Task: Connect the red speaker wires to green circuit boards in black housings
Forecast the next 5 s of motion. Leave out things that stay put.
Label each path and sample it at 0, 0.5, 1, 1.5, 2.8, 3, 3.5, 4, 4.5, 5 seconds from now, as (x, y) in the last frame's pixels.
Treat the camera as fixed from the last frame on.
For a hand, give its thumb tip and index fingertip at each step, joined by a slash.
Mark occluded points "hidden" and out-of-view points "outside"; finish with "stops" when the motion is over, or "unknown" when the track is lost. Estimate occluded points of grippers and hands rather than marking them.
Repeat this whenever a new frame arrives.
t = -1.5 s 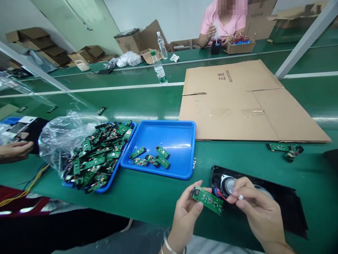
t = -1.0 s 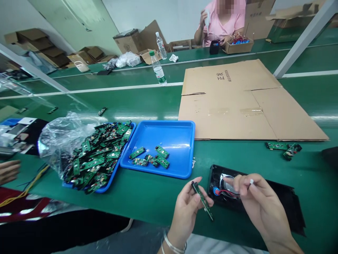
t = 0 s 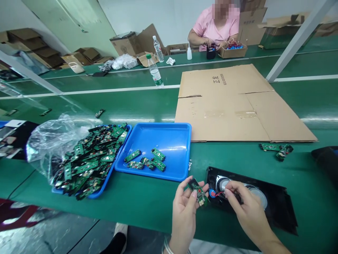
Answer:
green circuit board: (198, 191) (200, 190) (208, 193) (211, 192) (212, 216) (219, 211) (223, 197) (227, 195) (229, 196) (229, 198)
left hand: (196, 187)/(191, 177) (198, 187)/(201, 187) (210, 198)/(211, 194) (211, 200)/(213, 192) (224, 219)/(210, 209) (228, 213)/(215, 204) (230, 197)/(219, 191) (232, 199)/(227, 190) (231, 199)/(234, 191) (231, 201)/(234, 193)
right hand: (227, 190)/(225, 192) (234, 183)/(230, 180) (224, 197)/(220, 203) (224, 197)/(219, 203) (245, 200)/(236, 190) (250, 203)/(247, 202) (243, 192)/(239, 194) (242, 197)/(236, 203) (242, 197)/(237, 201) (243, 199)/(236, 202)

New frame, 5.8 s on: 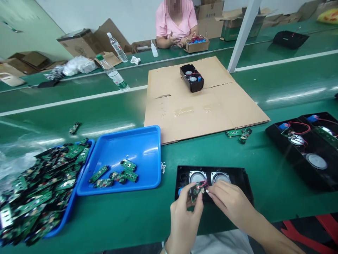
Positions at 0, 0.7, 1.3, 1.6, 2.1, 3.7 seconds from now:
black speaker housing with red wires: (213, 184) (213, 184) (213, 184) (213, 184) (213, 184) (327, 130)
right hand: (212, 193)/(206, 196) (211, 189)/(210, 197) (210, 188)/(212, 198) (209, 189)/(207, 195) (206, 188)/(203, 193) (327, 131)/outside

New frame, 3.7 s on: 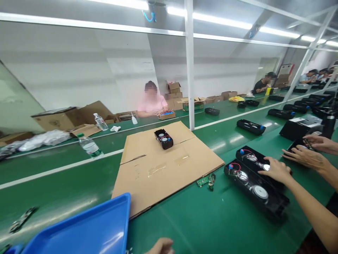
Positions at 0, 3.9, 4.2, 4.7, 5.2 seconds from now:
right hand: (260, 165)/(265, 160) outside outside outside outside

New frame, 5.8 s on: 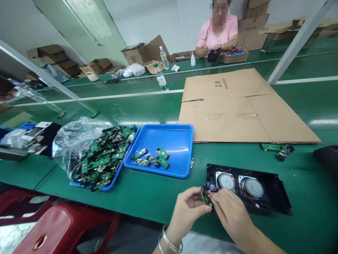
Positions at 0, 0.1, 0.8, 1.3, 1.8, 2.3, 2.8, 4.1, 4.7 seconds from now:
green circuit board: (205, 196) (206, 198) (223, 195) (224, 186) stops
left hand: (213, 211)/(208, 192) (214, 212)/(209, 189) (233, 199)/(223, 188) (234, 189)/(224, 179) (230, 190)/(224, 180) (227, 190)/(224, 181) (228, 193)/(229, 184) (226, 190)/(227, 179) (226, 191)/(224, 180)
right hand: (215, 198)/(208, 199) (224, 197)/(216, 193) (258, 201)/(249, 207) (244, 180)/(237, 179) (245, 182)/(239, 181) (237, 188)/(232, 190) (237, 187)/(235, 192) (241, 191)/(235, 194) (238, 188)/(233, 193)

